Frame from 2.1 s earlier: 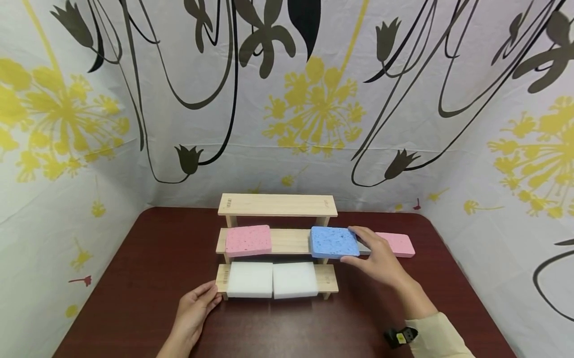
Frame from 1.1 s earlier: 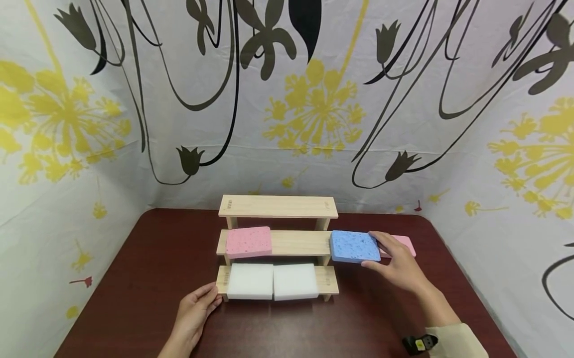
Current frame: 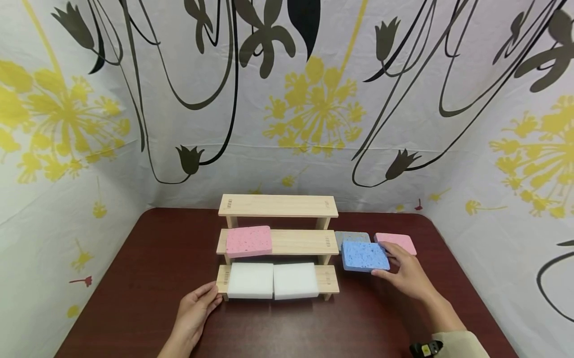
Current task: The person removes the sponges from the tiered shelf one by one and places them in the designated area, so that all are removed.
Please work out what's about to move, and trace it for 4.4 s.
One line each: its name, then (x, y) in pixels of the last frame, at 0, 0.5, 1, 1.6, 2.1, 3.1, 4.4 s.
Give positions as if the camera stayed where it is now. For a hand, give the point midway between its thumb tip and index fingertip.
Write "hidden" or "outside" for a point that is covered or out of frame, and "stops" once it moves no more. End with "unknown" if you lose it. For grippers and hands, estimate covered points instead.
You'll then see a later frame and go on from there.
blue sponge: (365, 256) (362, 264) stops
right hand: (380, 258) (377, 265) (377, 269) (377, 254) (371, 243) (347, 238) (309, 235)

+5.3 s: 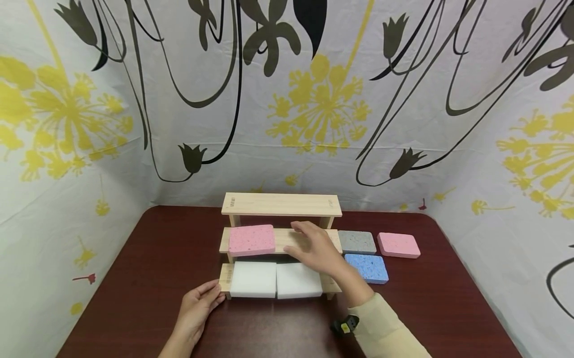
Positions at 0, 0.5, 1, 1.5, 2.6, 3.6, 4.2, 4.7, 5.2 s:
pink sponge: (252, 240) (252, 240) (252, 240) (252, 240) (266, 241) (289, 240) (302, 239) (312, 239) (321, 240)
right hand: (293, 236) (281, 237) (273, 237) (269, 238) (281, 239) (304, 240) (318, 239) (327, 240) (337, 242)

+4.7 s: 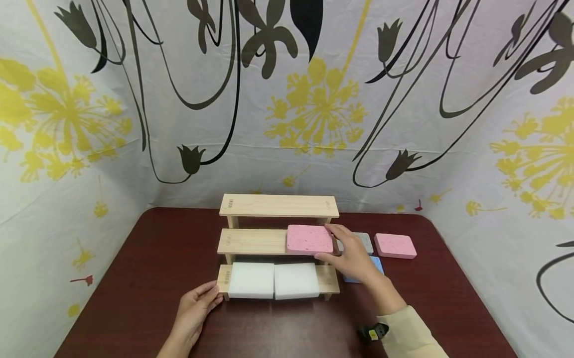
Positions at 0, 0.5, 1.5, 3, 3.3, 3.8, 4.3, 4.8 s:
pink sponge: (309, 240) (319, 241) (334, 241) (357, 244) (364, 244) (372, 249) (380, 255) (388, 262)
right hand: (324, 240) (334, 242) (350, 243) (372, 245) (378, 246) (387, 252) (394, 257) (403, 262)

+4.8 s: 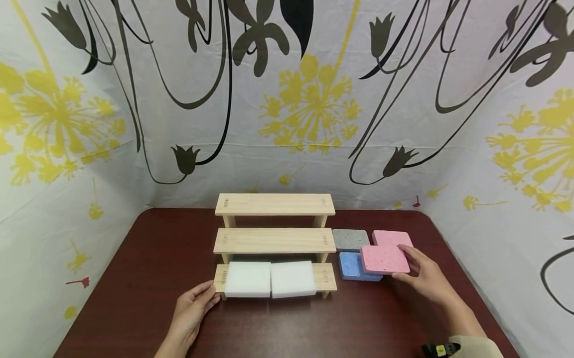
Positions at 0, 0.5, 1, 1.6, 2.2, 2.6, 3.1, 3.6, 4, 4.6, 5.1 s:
pink sponge: (385, 260) (398, 264) (407, 267) stops
right hand: (400, 260) (413, 265) (422, 268) (421, 270) (416, 256) (400, 255) (387, 253) (376, 251) (364, 253) (342, 258) (329, 265)

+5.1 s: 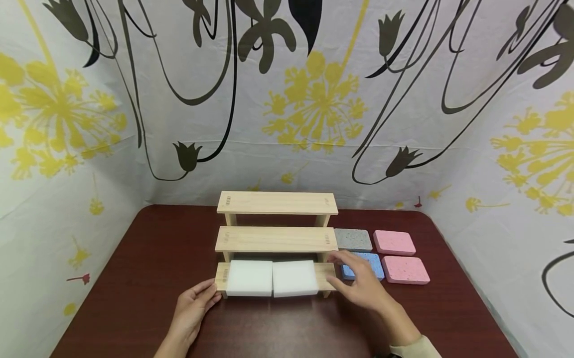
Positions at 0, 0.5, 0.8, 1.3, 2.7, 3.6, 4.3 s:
white sponge: (295, 278) (295, 278) (295, 278) (294, 278) (313, 278) (332, 277) (350, 278)
right hand: (332, 265) (321, 270) (314, 274) (309, 278) (328, 278) (348, 278) (367, 280)

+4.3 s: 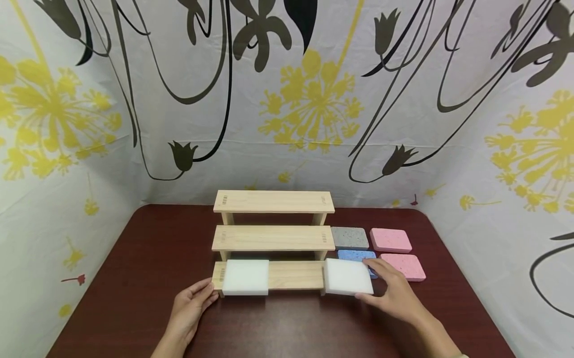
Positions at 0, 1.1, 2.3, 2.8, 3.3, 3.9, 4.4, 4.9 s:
white sponge: (347, 276) (367, 286) (363, 293) stops
right hand: (364, 278) (382, 288) (369, 279) (350, 273) (337, 275) (316, 277) (305, 278) (289, 278)

